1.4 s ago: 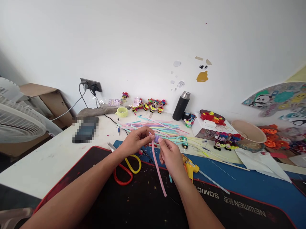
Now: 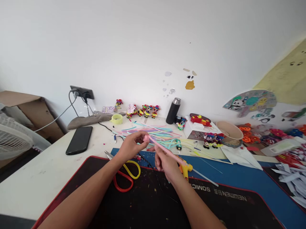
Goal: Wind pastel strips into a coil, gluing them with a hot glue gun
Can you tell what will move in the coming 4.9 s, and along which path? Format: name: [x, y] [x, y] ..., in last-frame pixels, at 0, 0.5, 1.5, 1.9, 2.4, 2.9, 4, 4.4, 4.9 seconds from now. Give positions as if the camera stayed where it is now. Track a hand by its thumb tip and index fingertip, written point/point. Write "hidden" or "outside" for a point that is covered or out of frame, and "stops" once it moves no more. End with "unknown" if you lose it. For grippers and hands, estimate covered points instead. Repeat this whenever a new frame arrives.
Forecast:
pink and purple pastel coil: [149, 138] [148, 139] [145, 136] [143, 135] [138, 130] [141, 133] [140, 135] stops
red and yellow scissors: [122, 170] [122, 170] [122, 170] [125, 181] [158, 176] [150, 183] [152, 172] [149, 172] [148, 171]
pink pastel strip: [166, 151] [165, 152] [160, 137] [158, 133] [154, 130] [155, 132] [155, 132] [156, 132] [157, 133]
left hand: [150, 141]/[150, 137] [151, 140]/[149, 138] [145, 135]/[145, 135] [144, 134]/[144, 134] [138, 129]/[138, 129] [140, 134]/[140, 132] [140, 136]/[141, 132] [141, 136]/[142, 133] [143, 138]/[143, 134]
right hand: [155, 144]/[151, 152] [184, 164]/[182, 171] [120, 179]/[128, 168] [126, 193]/[132, 183] [160, 185]/[160, 187] [152, 183]/[146, 178] [156, 165]/[146, 165] [154, 166]/[143, 161] [148, 164]/[143, 160]

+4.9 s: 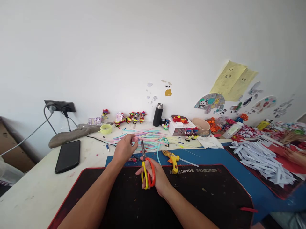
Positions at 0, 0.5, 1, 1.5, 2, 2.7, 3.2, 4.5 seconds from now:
pink and purple pastel coil: [135, 139] [135, 141] [136, 142] [139, 144] [138, 143] [140, 144] [140, 146] [131, 133]
red and yellow scissors: [146, 165] [144, 166] [144, 165] [145, 161] [144, 162] [145, 161] [145, 162] [133, 178]
pink pastel strip: [148, 135] hidden hidden hidden hidden hidden hidden [143, 152]
left hand: [136, 141]/[136, 138] [136, 141]/[136, 139] [136, 142]/[136, 140] [139, 144]/[139, 143] [138, 144]/[138, 143] [139, 145]/[139, 145] [140, 145]/[140, 145] [132, 133]/[130, 132]
right hand: [146, 158]/[139, 159] [143, 158]/[137, 162] [143, 158]/[138, 162] [143, 153]/[139, 159] [143, 154]/[138, 160] [143, 154]/[140, 161] [142, 154]/[142, 161] [146, 157]/[146, 154]

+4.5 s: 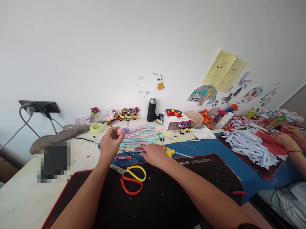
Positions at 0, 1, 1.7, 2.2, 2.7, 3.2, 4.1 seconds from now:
pink and purple pastel coil: [123, 131] [133, 137] [135, 139] [138, 143] [139, 143] [139, 144] [140, 146]
left hand: [124, 131]/[122, 130] [135, 135]/[132, 138] [139, 138]/[135, 140] [143, 143]/[139, 144] [144, 142]/[140, 143] [144, 145]/[140, 145] [144, 146]/[142, 148]
right hand: [140, 154]/[141, 150] [144, 149]/[144, 150] [138, 138]/[136, 138] [141, 141]/[139, 142] stops

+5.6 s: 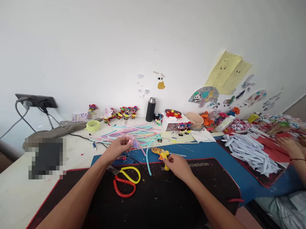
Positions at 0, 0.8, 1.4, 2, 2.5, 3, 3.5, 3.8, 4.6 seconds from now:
pink and purple pastel coil: [134, 144] [134, 143] [129, 138] stops
yellow hot glue gun: [164, 155] [168, 148] [148, 136] [150, 131] [146, 134] stops
left hand: [135, 144]/[133, 144] [135, 142]/[132, 144] [132, 137]/[130, 139] stops
right hand: [164, 158]/[170, 165] [171, 150]/[168, 157] [149, 137]/[145, 145] [147, 130]/[144, 137] [142, 135]/[140, 144] [141, 137]/[141, 147] [140, 138]/[145, 152] stops

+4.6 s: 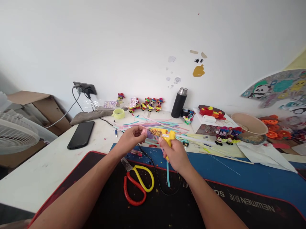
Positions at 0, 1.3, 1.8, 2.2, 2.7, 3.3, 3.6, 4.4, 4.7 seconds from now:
yellow hot glue gun: [167, 136] [167, 136] [167, 135] [168, 135] [166, 137] [166, 137] [166, 137] [198, 170] [192, 169]
right hand: [159, 137]/[165, 155] [159, 137]/[165, 154] [160, 136]/[165, 153] [160, 136]/[165, 153] [159, 138]/[164, 154] [158, 139]/[165, 154] [159, 139]/[165, 153] [197, 161]/[188, 171] [191, 163]/[187, 176]

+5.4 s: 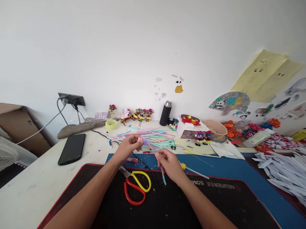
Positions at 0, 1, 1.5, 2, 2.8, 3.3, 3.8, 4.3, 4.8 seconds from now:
pink and purple pastel coil: [143, 141] [146, 142] [146, 143] [146, 144] stops
left hand: [145, 140]/[141, 141] [148, 142]/[145, 141] [148, 142]/[145, 141] [149, 143]/[145, 142] [149, 144]/[145, 144] stops
right hand: [156, 152]/[155, 156] [149, 142]/[148, 146] [148, 143]/[147, 148] [148, 142]/[148, 148] [149, 142]/[148, 149] [150, 141]/[150, 151] [150, 141]/[153, 152] [151, 140]/[151, 153] [149, 141]/[149, 152]

